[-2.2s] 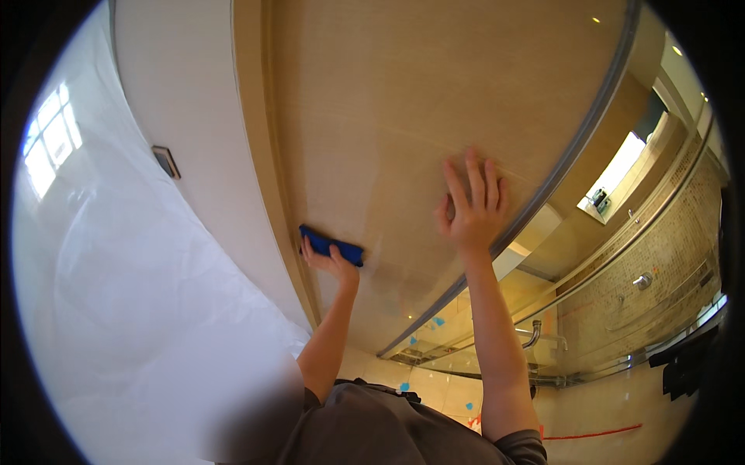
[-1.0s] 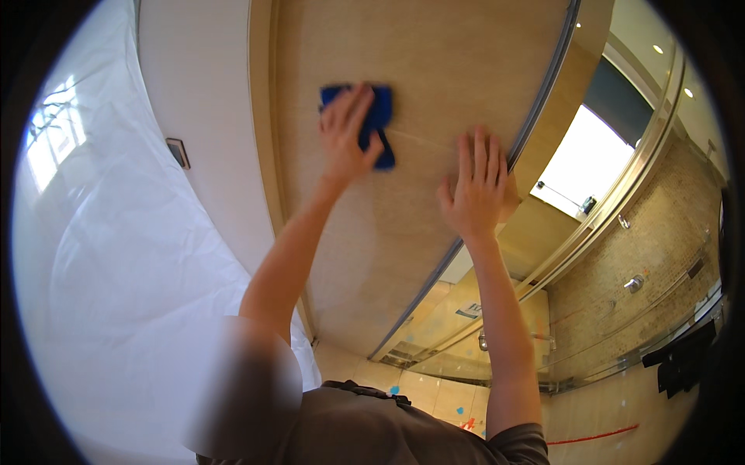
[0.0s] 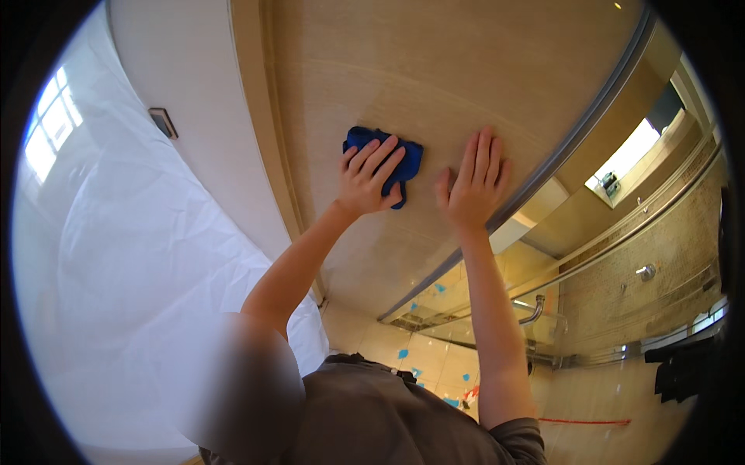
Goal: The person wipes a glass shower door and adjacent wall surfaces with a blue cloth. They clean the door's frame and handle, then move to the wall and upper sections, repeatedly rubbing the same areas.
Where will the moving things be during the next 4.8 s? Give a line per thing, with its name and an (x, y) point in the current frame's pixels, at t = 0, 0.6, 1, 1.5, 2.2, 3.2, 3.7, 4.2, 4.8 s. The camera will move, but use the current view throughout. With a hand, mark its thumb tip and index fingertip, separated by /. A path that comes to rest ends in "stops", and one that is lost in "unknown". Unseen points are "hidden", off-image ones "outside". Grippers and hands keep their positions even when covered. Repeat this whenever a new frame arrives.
blue cloth: (384, 160) (355, 201) (365, 184) (417, 32) (502, 59) (475, 175) (469, 186) (426, 220) (342, 221)
left hand: (395, 178)/(400, 146) (370, 211)/(361, 188) (380, 196)/(369, 170) (433, 53)/(430, 4) (514, 84)/(530, 36) (476, 195)/(502, 173) (478, 208)/(490, 182) (421, 239)/(443, 227) (345, 221)/(320, 210)
right hand: (448, 168)/(471, 134) (447, 170)/(472, 137) (446, 172)/(472, 140) (539, 163)/(580, 137) (533, 176)/(567, 153) (564, 127)/(596, 98) (573, 140)/(602, 101) (563, 130)/(597, 99) (576, 134)/(612, 109)

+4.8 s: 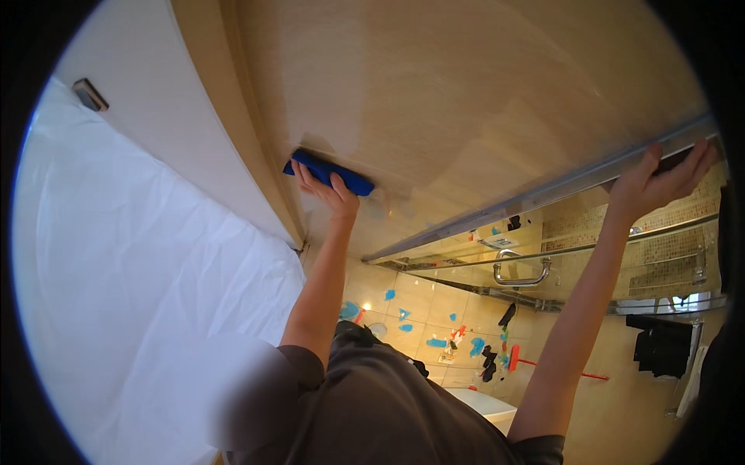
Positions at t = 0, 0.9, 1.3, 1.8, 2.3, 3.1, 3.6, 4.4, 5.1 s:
blue cloth: (329, 173) (335, 178) (396, 171) (372, 191) (333, 149) (334, 197) (358, 199) (421, 183) (440, 201)
left hand: (334, 173)/(300, 161) (337, 174)/(301, 173) (402, 175)/(365, 147) (358, 192)/(339, 182) (315, 157)/(304, 155) (321, 193)/(313, 194) (345, 196)/(333, 194) (400, 184)/(384, 181) (421, 203)/(403, 188)
right hand: (656, 137)/(698, 136) (647, 134)/(693, 131) (466, 194)/(472, 168) (381, 198)/(369, 203) (344, 161)/(326, 177) (343, 199)/(331, 211) (370, 202)/(355, 215) (428, 195)/(407, 203) (447, 208)/(426, 215)

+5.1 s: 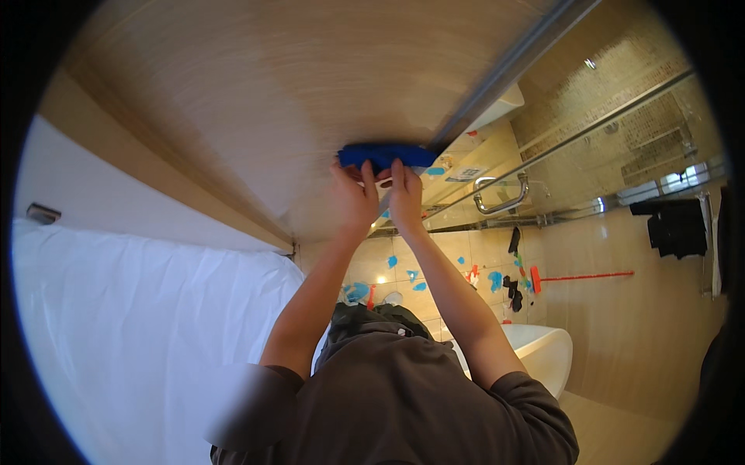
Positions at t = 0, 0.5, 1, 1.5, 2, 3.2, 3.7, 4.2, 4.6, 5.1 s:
blue cloth: (387, 157) (366, 209) (403, 238) (433, 277) (442, 243) (503, 122) (495, 118) (559, 52) (547, 72) (531, 83)
left hand: (368, 166)/(346, 159) (354, 212)/(345, 217) (384, 256)/(379, 246) (398, 282)/(396, 279) (471, 200)/(475, 190) (484, 138)/(484, 146) (482, 150)/(475, 139) (540, 98)/(553, 65) (531, 104)/(540, 73) (524, 103)/(531, 77)
right hand: (396, 160)/(380, 176) (374, 214)/(368, 222) (406, 237)/(392, 236) (440, 271)/(439, 267) (448, 238)/(438, 231) (488, 152)/(491, 125) (489, 141)/(486, 126) (546, 86)/(544, 74) (542, 98)/(539, 95) (519, 106)/(517, 100)

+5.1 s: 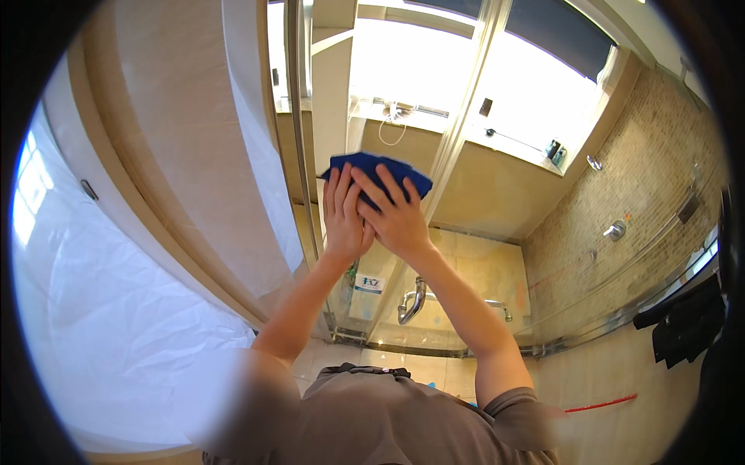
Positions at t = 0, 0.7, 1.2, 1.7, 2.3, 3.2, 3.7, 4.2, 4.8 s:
blue cloth: (375, 179) (369, 223) (371, 171) (355, 110) (347, 201) (350, 274) (357, 250) (391, 135) (403, 148)
left hand: (369, 201)/(357, 171) (360, 237)/(355, 216) (357, 187)/(354, 166) (341, 128)/(325, 99) (341, 217)/(330, 201) (345, 286)/(337, 271) (357, 262)/(345, 253) (386, 158)/(376, 130) (395, 170)/(392, 146)
right hand: (368, 205)/(358, 198) (364, 241)/(354, 233) (358, 196)/(350, 192) (336, 142)/(326, 126) (337, 227)/(330, 223) (348, 290)/(341, 283) (354, 271)/(348, 267) (380, 168)/(374, 164) (388, 175)/(386, 177)

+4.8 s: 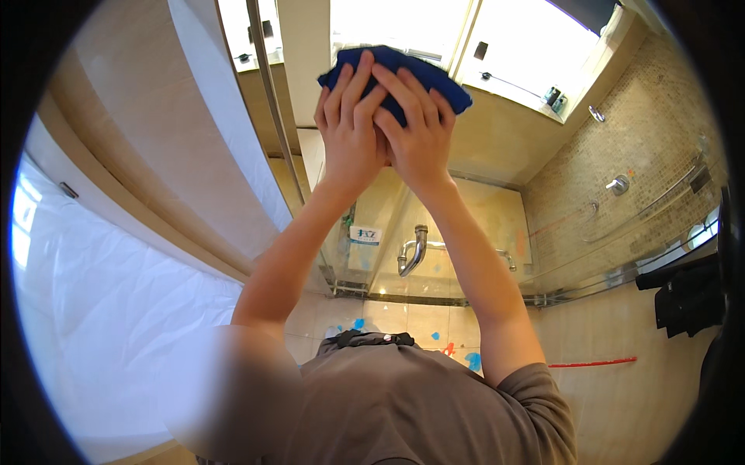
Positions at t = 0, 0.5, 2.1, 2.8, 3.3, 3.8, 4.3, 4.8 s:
blue cloth: (395, 84) (404, 27) (376, 198) (367, 227) (341, 127) (516, 105) (480, 169) (489, 118)
left hand: (386, 109)/(382, 81) (387, 56)/(388, 21) (375, 213)/(371, 196) (355, 238)/(357, 226) (341, 147)/(324, 128) (451, 119)/(451, 74) (423, 191)/(415, 156) (401, 239)/(392, 205)
right hand: (379, 115)/(376, 117) (384, 70)/(377, 55) (372, 222)/(367, 218) (370, 249)/(357, 237) (339, 164)/(330, 157) (511, 134)/(502, 115) (469, 186)/(480, 176) (470, 127)/(475, 96)

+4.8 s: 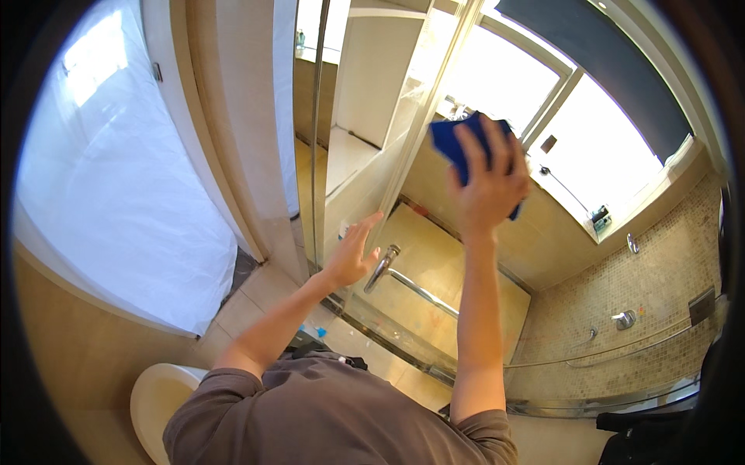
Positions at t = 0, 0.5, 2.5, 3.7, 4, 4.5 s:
blue cloth: (475, 157) (525, 115) (526, 138) (449, 189) (526, 195) (467, 186)
left hand: (375, 249)/(380, 214) (390, 217)/(396, 185) (400, 174)/(413, 151) (400, 177)/(401, 149) stops
right hand: (460, 164)/(462, 130) (509, 132)/(511, 92) (511, 150)/(522, 122) (434, 190)/(427, 173) (513, 200)/(521, 181) (442, 191)/(461, 174)

